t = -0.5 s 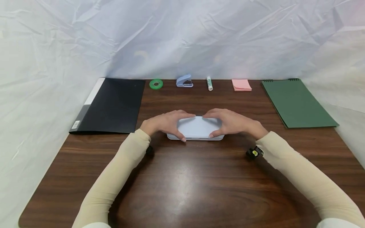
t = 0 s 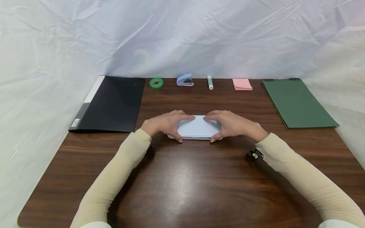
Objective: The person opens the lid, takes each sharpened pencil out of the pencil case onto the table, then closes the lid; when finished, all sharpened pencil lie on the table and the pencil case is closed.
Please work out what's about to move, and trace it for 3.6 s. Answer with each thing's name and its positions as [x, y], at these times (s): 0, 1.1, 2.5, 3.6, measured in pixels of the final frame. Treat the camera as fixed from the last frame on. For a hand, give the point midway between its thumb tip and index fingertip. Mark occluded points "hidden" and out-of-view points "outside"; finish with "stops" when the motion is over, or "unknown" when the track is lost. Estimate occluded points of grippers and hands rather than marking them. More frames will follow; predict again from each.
white pencil case lid: [195, 126] [195, 126] [196, 123] [196, 109]
left hand: [190, 130] [189, 129] [184, 127] [174, 116]
right hand: [208, 130] [207, 129] [208, 125] [211, 102]

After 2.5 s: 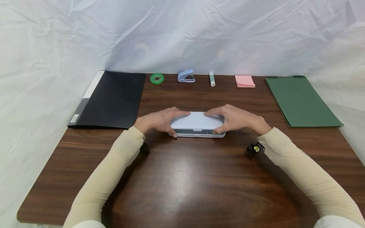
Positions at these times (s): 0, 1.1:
white pencil case lid: [197, 120] [197, 107]
left hand: [184, 125] [174, 113]
right hand: [210, 123] [213, 100]

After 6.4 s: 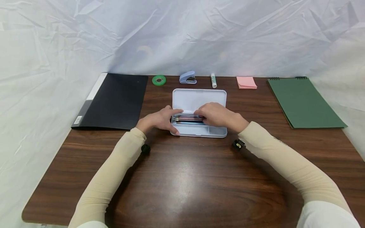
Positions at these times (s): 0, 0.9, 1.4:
red striped pencil: [197, 118] [198, 117] [205, 115]
right hand: [200, 119] [198, 119] [210, 116]

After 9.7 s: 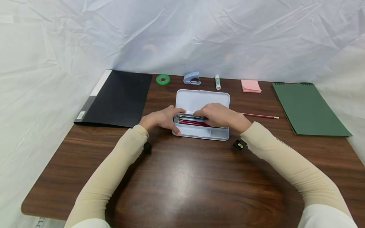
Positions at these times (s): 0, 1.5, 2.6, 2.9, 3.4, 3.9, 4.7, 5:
red and black striped pencil: [198, 117] [229, 117] [253, 121] [252, 121] [253, 119] stops
right hand: [200, 119] [233, 119] [257, 121] [258, 120] [261, 117] stops

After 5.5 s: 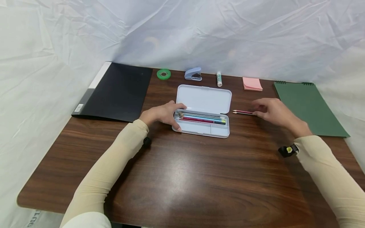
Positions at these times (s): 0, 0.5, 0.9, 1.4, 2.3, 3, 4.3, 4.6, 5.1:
light blue pencil: [202, 118] [202, 118] [202, 118] [202, 118] [199, 117] [201, 116] [234, 115] [245, 117] [255, 120]
right hand: [256, 109] [232, 108] [213, 114] [206, 119] [205, 118] [205, 116] [240, 117] [251, 118] [262, 122]

